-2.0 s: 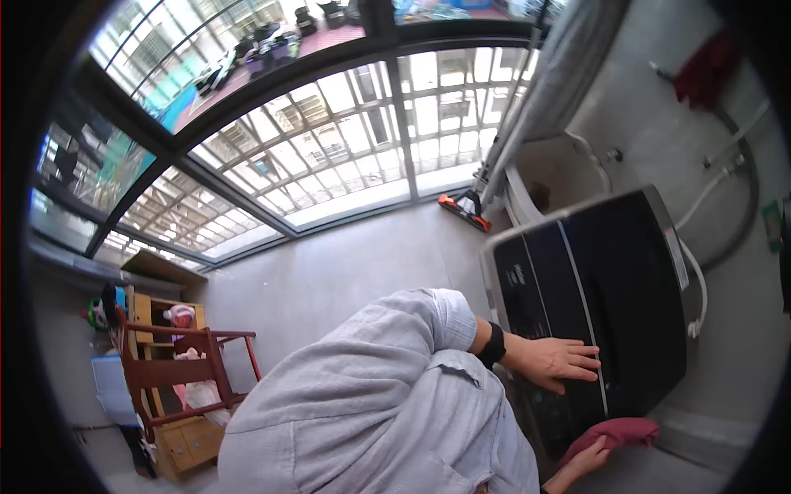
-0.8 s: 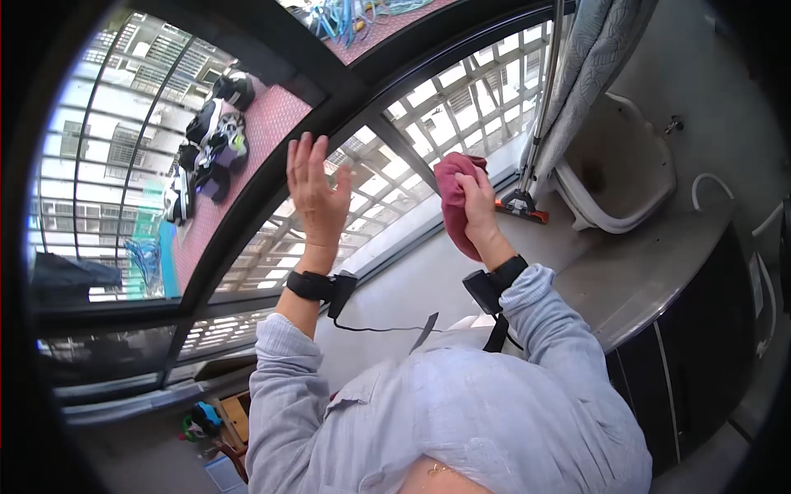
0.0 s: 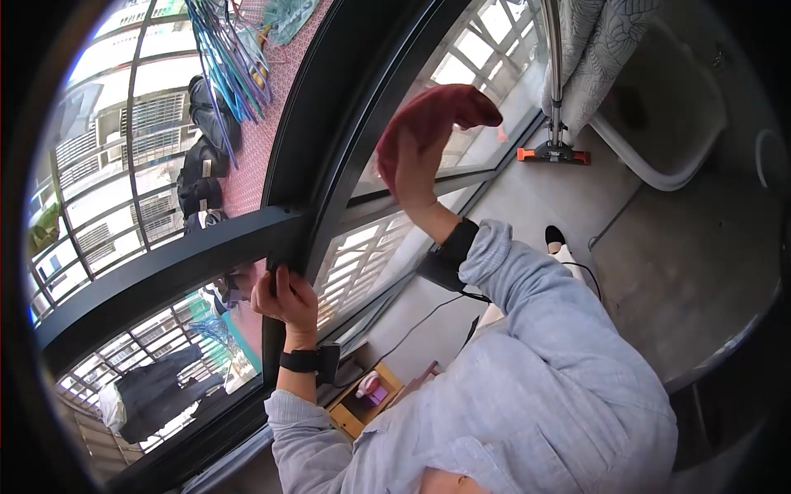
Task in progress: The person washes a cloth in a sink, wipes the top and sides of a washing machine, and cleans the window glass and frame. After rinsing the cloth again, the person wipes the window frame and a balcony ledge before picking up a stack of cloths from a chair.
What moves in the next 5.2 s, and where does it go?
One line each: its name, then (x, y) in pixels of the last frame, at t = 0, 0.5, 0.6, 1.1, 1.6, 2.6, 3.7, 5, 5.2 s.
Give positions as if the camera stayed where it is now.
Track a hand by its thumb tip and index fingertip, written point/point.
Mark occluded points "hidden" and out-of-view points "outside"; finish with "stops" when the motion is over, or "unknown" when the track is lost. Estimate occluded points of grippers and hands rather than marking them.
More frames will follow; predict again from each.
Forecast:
dark red cloth: (430, 119) (476, 80) (439, 126) (500, 78) (432, 126) (457, 161) (383, 186) (282, 266) (154, 428)
left hand: (288, 275)/(281, 264) (292, 271)/(284, 260) (293, 271)/(285, 259) (294, 268)/(288, 259) (291, 267)/(285, 260) (292, 269)/(287, 264) (289, 267)/(284, 263) (292, 307)/(281, 310) (289, 333)/(279, 340)
right hand: (399, 129)/(444, 104) (448, 86)/(473, 75) (401, 150)/(436, 125) (484, 66)/(486, 67) (394, 156)/(410, 144) (439, 159)/(456, 154) (360, 227)/(369, 199) (247, 253)/(238, 241) (162, 427)/(141, 428)

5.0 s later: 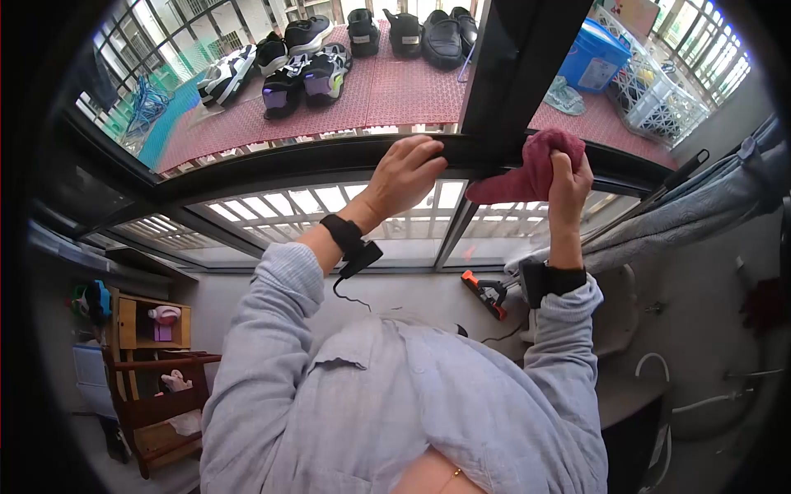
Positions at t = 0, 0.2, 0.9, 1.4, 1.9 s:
dark red cloth: (538, 167) (552, 42) (365, 15) (204, 64) (302, 91)
left hand: (434, 170)/(441, 161) (388, 175)/(393, 168) (300, 193)/(303, 179) (237, 108)/(200, 88) (274, 110)/(235, 91)
right hand: (558, 149)/(552, 139) (546, 53)/(557, 22) (409, 12)/outside (232, 92)/(214, 79) (365, 132)/(331, 118)

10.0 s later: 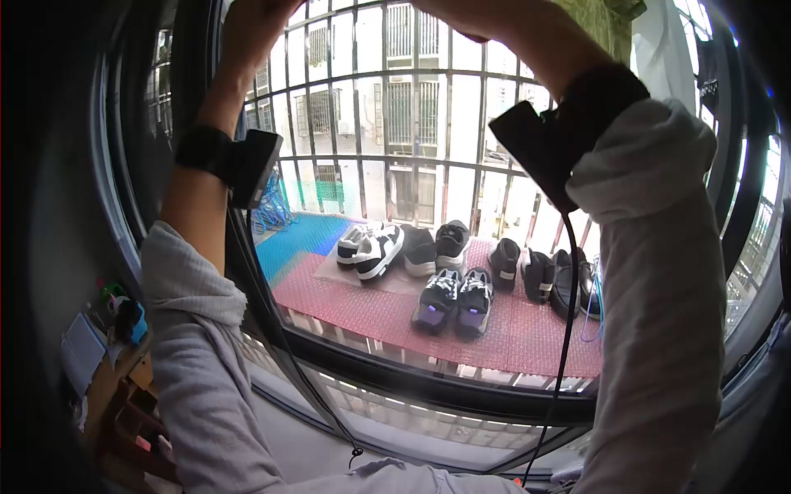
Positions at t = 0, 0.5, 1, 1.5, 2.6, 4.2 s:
dark red cloth: hidden outside hidden outside (248, 283) hidden
right hand: outside (668, 40)/outside unknown

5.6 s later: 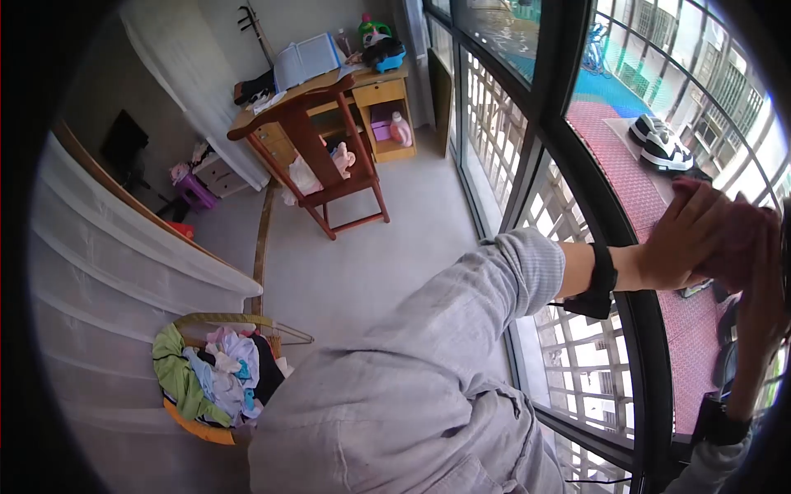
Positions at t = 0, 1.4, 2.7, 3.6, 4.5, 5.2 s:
dark red cloth: (734, 237) hidden hidden hidden (640, 266) (639, 296)
left hand: (709, 280)/(724, 224) (618, 38)/(591, 2) (760, 326)/(781, 309) outside (627, 277)/(632, 255) (626, 281)/(634, 269)
right hand: (760, 262)/(765, 224) outside unknown

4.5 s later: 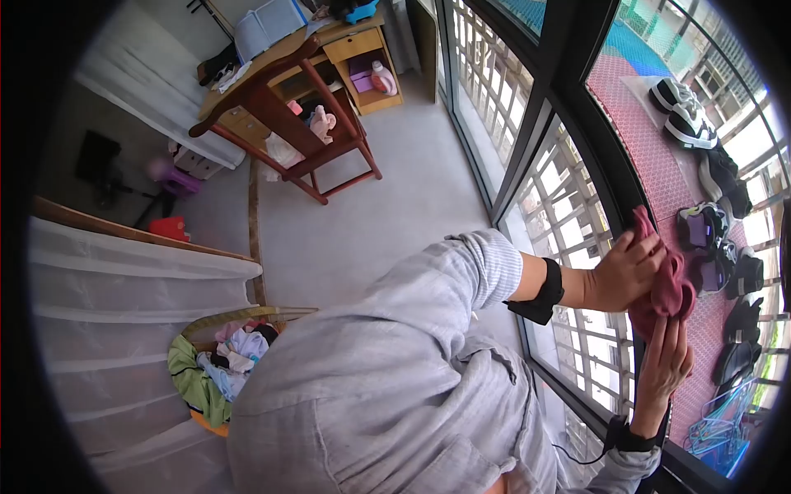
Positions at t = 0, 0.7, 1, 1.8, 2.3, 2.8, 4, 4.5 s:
dark red cloth: (662, 284) (656, 316) (629, 197) (659, 350) (656, 405) (644, 263) (661, 386) (660, 366)
left hand: (646, 293)/(656, 270) (645, 300)/(655, 290) (610, 176)/(621, 161) (648, 347)/(660, 334) (641, 400)/(661, 392) (630, 250)/(641, 240) (651, 382)/(663, 373) (649, 350)/(664, 344)
right hand: (659, 337)/(668, 316) (649, 358)/(666, 344) (633, 240)/(640, 213) (647, 385)/(661, 376) (655, 422)/(663, 428) (649, 284)/(657, 284) (644, 406)/(664, 402) (653, 377)/(665, 377)

